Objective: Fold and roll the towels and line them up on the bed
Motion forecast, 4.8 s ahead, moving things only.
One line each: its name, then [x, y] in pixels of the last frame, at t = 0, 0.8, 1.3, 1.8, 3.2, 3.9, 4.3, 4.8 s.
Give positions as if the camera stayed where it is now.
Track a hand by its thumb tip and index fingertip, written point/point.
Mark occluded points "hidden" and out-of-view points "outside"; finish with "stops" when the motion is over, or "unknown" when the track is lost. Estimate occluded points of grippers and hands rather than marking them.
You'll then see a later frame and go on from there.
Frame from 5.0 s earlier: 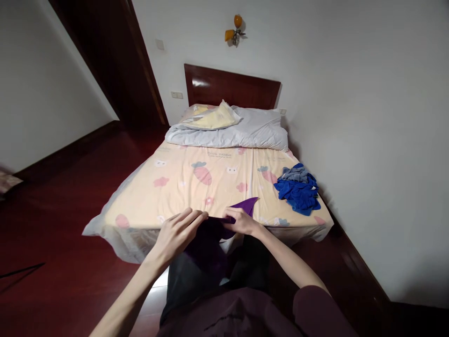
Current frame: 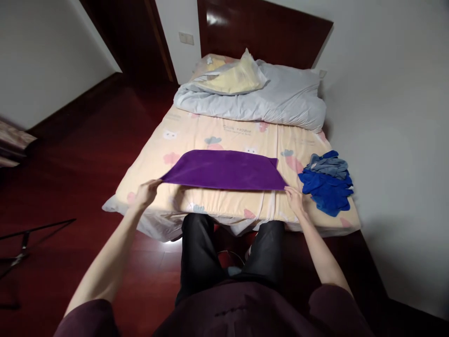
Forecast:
purple towel: [226, 170] [226, 184] [225, 188] stops
left hand: [158, 184]/[164, 181] [162, 212]/[165, 213] [207, 185]/[207, 177] [208, 191]/[208, 181] stops
right hand: [288, 191]/[283, 190] [281, 212]/[277, 212] [218, 182]/[214, 173] [212, 192]/[207, 185] [277, 182]/[278, 177] [227, 180]/[223, 177] [265, 173]/[263, 168] [271, 170]/[273, 165]

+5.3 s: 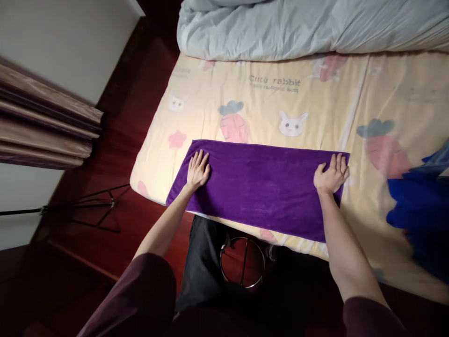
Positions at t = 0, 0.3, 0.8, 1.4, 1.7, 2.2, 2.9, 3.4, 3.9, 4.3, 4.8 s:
left hand: [209, 167]/[209, 155] [206, 152]/[203, 141] [201, 147]/[200, 141] [192, 135]/[192, 134] [200, 150]/[197, 139] [202, 151]/[199, 142] [214, 192]/[210, 178] [212, 193]/[210, 179] [230, 281]/[239, 273] [235, 283]/[242, 277] [247, 244]/[247, 234]
right hand: [325, 166]/[330, 155] [324, 166]/[331, 154] [324, 167]/[331, 154] [324, 166]/[330, 155] [324, 166]/[328, 155] [325, 165]/[331, 155] [330, 163]/[340, 157] [335, 235]/[340, 221] [331, 243]/[329, 241] [338, 250]/[337, 240] [255, 184]/[249, 181]

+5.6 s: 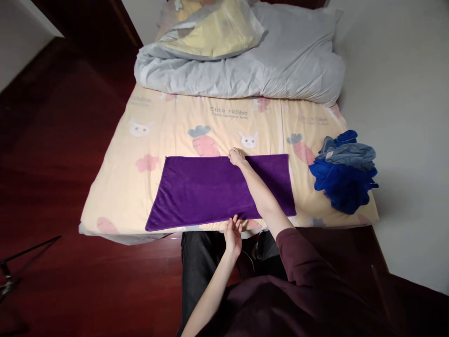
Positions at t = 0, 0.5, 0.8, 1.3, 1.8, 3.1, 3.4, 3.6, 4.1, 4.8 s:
purple towel: [223, 189] [224, 189] [225, 189] [223, 192] [208, 211] outside outside [269, 261] [242, 150] [232, 189]
left hand: [231, 219]/[232, 218] [230, 223]/[232, 221] [229, 224]/[230, 227] [217, 241]/[217, 242] [89, 255]/[87, 252] unknown
right hand: [230, 157]/[229, 157] [229, 154]/[228, 152] [229, 151]/[227, 149] [230, 137]/[229, 136] [275, 127]/[270, 119] outside outside [410, 221]/[401, 200] unknown

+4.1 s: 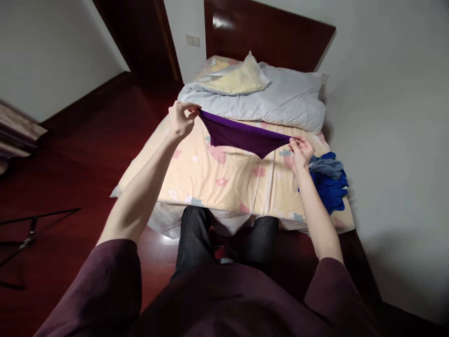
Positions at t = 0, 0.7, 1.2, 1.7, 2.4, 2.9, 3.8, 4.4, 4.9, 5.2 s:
purple towel: [240, 138] [231, 177] [231, 182] [232, 182] [231, 186] [230, 185] stops
left hand: [198, 114]/[199, 110] [200, 195]/[197, 189] [198, 201]/[196, 199] [204, 192]/[206, 186] [225, 174]/[225, 167] [219, 155]/[220, 156] [233, 173]/[233, 165] [208, 196]/[206, 186] [198, 209]/[198, 202] [204, 201]/[202, 198]

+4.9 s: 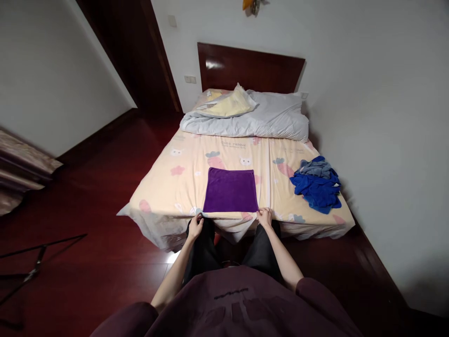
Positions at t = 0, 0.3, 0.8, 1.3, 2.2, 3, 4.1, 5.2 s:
left hand: [203, 219]/[202, 213] [207, 211]/[205, 208] [207, 210]/[204, 214] [205, 213]/[202, 213] [206, 204]/[203, 203] [203, 203]/[203, 205] [202, 205]/[202, 206] [212, 210]/[216, 206]
right hand: [258, 212]/[257, 210] [256, 211]/[256, 212] [255, 211]/[257, 215] [255, 210]/[256, 209] [252, 203]/[254, 203] [253, 204]/[258, 210] [255, 206]/[255, 211] [249, 209]/[245, 207]

